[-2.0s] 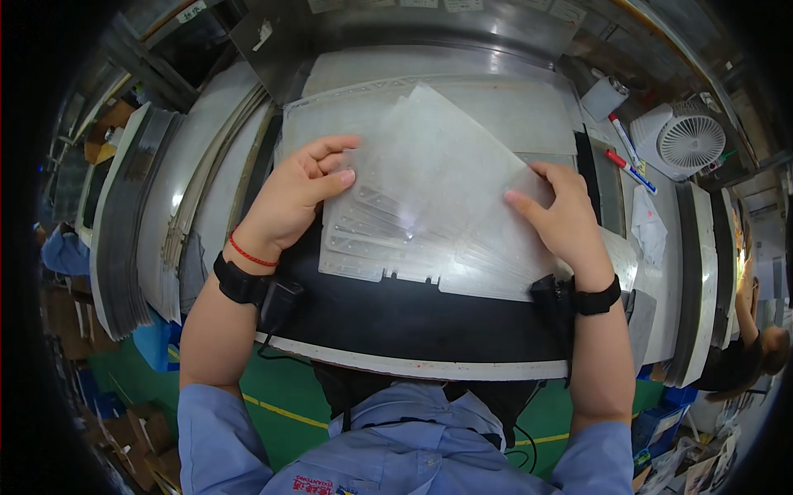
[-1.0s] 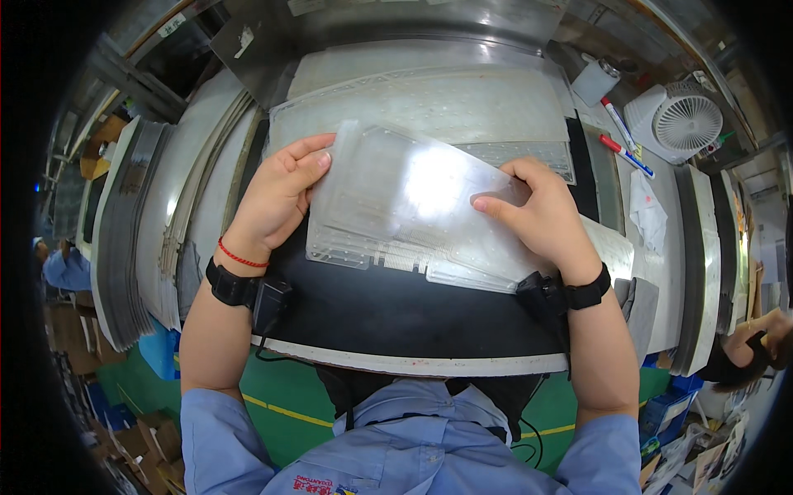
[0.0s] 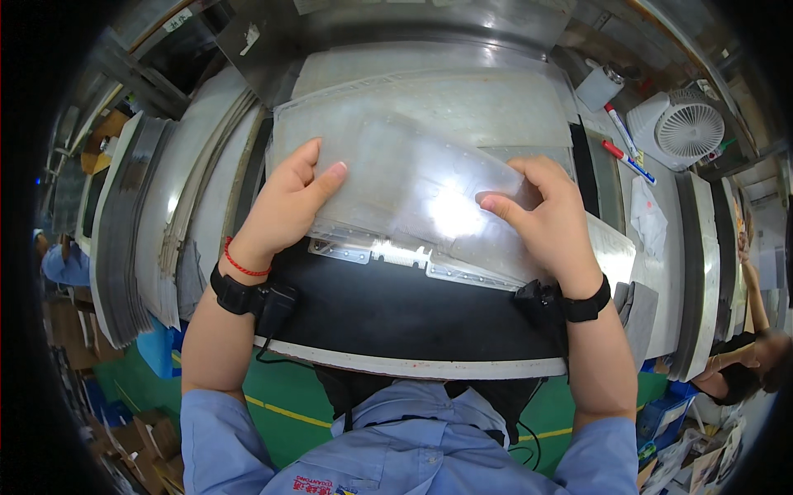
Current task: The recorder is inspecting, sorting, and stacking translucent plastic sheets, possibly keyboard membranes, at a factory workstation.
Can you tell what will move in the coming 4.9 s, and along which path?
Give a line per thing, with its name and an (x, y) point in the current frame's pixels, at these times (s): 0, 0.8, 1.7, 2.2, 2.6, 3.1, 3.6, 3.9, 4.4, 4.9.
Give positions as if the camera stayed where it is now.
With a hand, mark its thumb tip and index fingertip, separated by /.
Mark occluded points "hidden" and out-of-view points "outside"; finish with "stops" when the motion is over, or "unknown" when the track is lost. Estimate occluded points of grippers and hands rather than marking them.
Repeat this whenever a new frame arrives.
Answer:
bunch of translucent plastic sheets: (434, 192) (418, 113) stops
clear patterned plastic sheet: (466, 270) (445, 241) (421, 288) (423, 294) (435, 293) (376, 271) (156, 198) (165, 190) stops
left hand: (346, 167)/(355, 156) (274, 123)/(277, 120) (278, 267)/(258, 226) (289, 271)/(288, 240) (348, 333)/(301, 252) (246, 266)/(252, 261) (140, 296)/(141, 287) (130, 291)/(125, 292) (101, 321)/(111, 305) (116, 204)/(100, 190)
right hand: (486, 205)/(506, 173) (472, 263)/(490, 211) (435, 294)/(439, 239) (431, 275)/(435, 223) (430, 298)/(425, 242) (449, 258)/(461, 201) (481, 221)/(490, 185) (496, 210)/(502, 178) (491, 208)/(493, 185) (486, 203)/(487, 189)

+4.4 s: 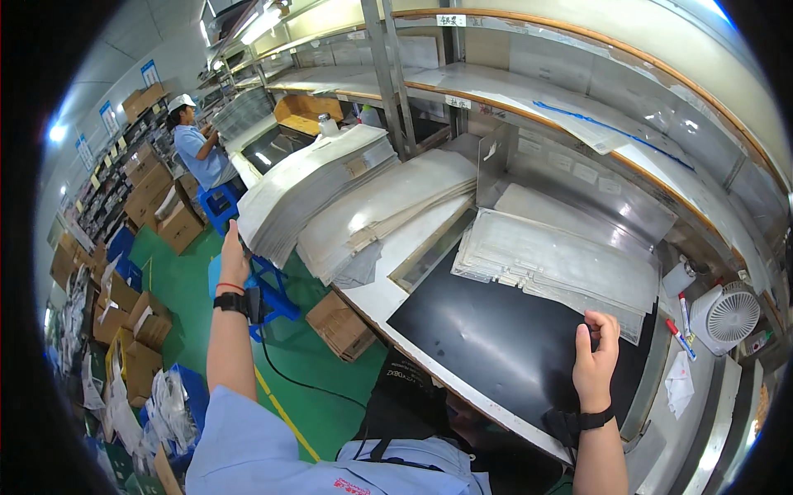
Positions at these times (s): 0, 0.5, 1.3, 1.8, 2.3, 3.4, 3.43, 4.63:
thick stack of translucent plastic sheets: (295, 170) (295, 170) (299, 161) (299, 160) (314, 131) (503, 333) (508, 340) (548, 382)
left hand: (232, 219)/(246, 220) (326, 170)/(320, 148) (346, 161)/(335, 146) (346, 158)/(335, 145) (318, 130)/(305, 129) (428, 203)/(472, 209) (445, 216)/(484, 229) (446, 459)/(507, 415)
right hand: (581, 328)/(587, 316) (579, 326)/(582, 318) (574, 331)/(579, 322) (573, 332)/(578, 321) (572, 332)/(577, 321) (625, 381)/(569, 362) (632, 383)/(580, 365) (552, 460)/(589, 386)

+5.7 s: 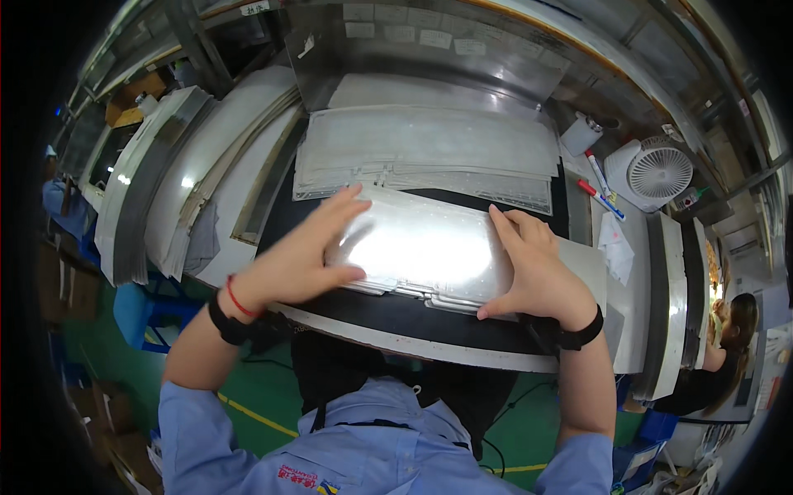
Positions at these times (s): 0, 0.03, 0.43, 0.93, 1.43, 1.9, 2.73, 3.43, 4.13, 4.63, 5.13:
thick stack of translucent plastic sheets: (452, 257) (450, 257) (453, 256) (461, 280) stops
bunch of translucent plastic sheets: hidden hidden (448, 236) (444, 228) (451, 221) (458, 217) (464, 214) (468, 208) (462, 204) (443, 140) (458, 132)
left hand: (353, 273)/(366, 206) (347, 262)/(361, 196) (369, 205)/(380, 180) (367, 176)/(386, 158) (367, 178)/(384, 160) (367, 181)/(387, 173) (371, 174)/(386, 164) (369, 162)/(383, 154) (370, 169)/(385, 158) (327, 126)/(335, 116) (359, 145)/(386, 142)
right hand: (481, 315)/(491, 210) (481, 315)/(492, 209) (486, 292)/(501, 206) (489, 243)/(505, 217) (502, 239)/(520, 215) (510, 234)/(525, 211) (503, 239)/(526, 214) (506, 233)/(529, 209) (506, 236)/(523, 203) (496, 248)/(506, 211) (496, 246)/(517, 217)

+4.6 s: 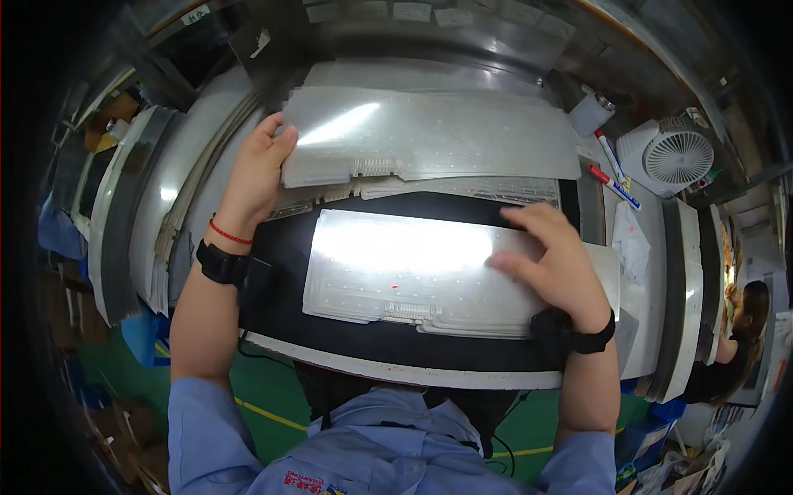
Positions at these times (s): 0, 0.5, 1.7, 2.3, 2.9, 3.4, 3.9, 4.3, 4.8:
bunch of translucent sheets with red marks: hidden (441, 249) (451, 238) (457, 235) (460, 229) (461, 219) (461, 211) (453, 232) (428, 148)
left hand: (295, 129)/(305, 115) (327, 154)/(361, 143) (352, 178)/(368, 165) (341, 181)/(360, 151) (341, 179)/(364, 157) (343, 180)/(364, 161) (341, 171)/(358, 160) (345, 177)/(362, 181) (297, 130)/(313, 126)
right hand: (499, 260)/(510, 215) (498, 258)/(523, 221) (501, 240)/(521, 206) (500, 249)/(524, 217) (505, 244)/(530, 212) (511, 238)/(537, 213) (519, 230)/(540, 208) (501, 252)/(518, 202) (504, 252)/(517, 213)

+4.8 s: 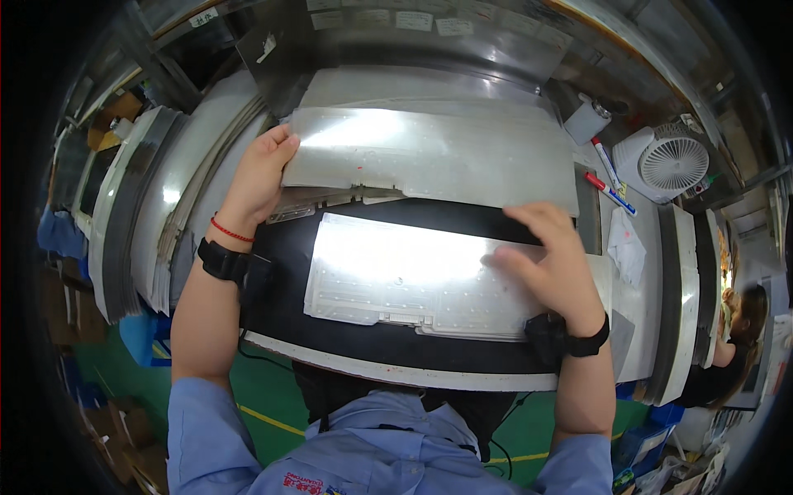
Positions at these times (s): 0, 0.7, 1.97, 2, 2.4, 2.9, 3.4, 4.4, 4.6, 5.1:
bunch of translucent sheets with red marks: (428, 155) (442, 146) (442, 146) (442, 146) (442, 146) (442, 146) (442, 146) hidden hidden hidden
bunch of translucent plastic sheets: hidden (442, 248) (448, 246) (448, 247) (450, 239) (451, 229) (456, 220) (437, 157) stops
left hand: (300, 135)/(315, 131) (327, 159)/(364, 153) (354, 186)/(375, 166) (353, 186)/(375, 167) (351, 187)/(371, 165) (352, 182)/(368, 168) (348, 178)/(362, 159) (288, 126)/(292, 115) (302, 134)/(313, 118) (341, 184)/(351, 160)
right hand: (500, 256)/(513, 218) (501, 254)/(522, 230) (501, 247)/(516, 220) (501, 247)/(516, 220) (503, 245)/(519, 208) (502, 248)/(528, 217) (504, 244)/(532, 217) (502, 246)/(516, 226) (505, 243)/(521, 223) (505, 237)/(517, 213)

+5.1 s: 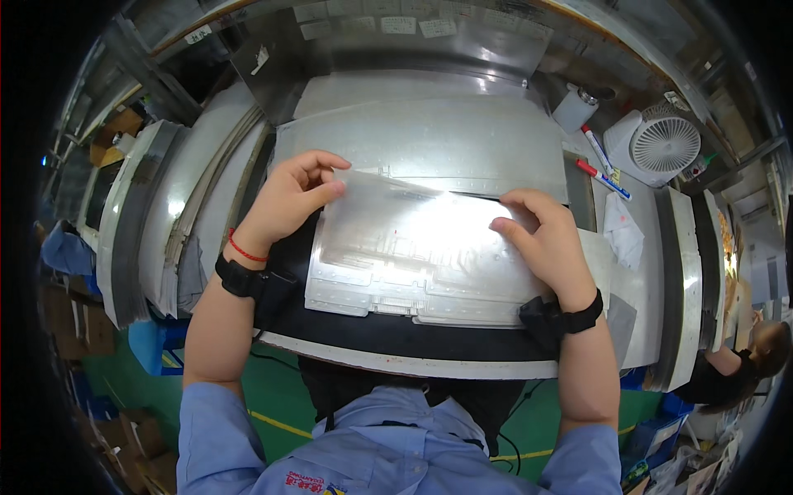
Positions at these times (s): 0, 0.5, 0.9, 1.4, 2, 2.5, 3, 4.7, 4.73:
thin bunch of translucent plastic sheets: (440, 229) (434, 209) (262, 119) (177, 191) (193, 169) stops
bunch of translucent plastic sheets: hidden hidden hidden hidden hidden (438, 236) (440, 231) (446, 217) (446, 217)
left hand: (337, 183)/(347, 161) (340, 173)/(350, 167) (148, 250)/(151, 238) (124, 275)/(120, 271) (320, 123)/(341, 123) (354, 181)/(370, 163) (353, 175)/(370, 159) (350, 176)/(364, 154) (350, 175)/(365, 154)
right hand: (498, 225)/(508, 202) (503, 218)/(513, 198) (521, 200)/(541, 167) (484, 242)/(491, 220) (483, 254)/(500, 231) (497, 234)/(511, 208) (499, 230)/(517, 210) (501, 231)/(519, 203) (501, 231)/(519, 202)

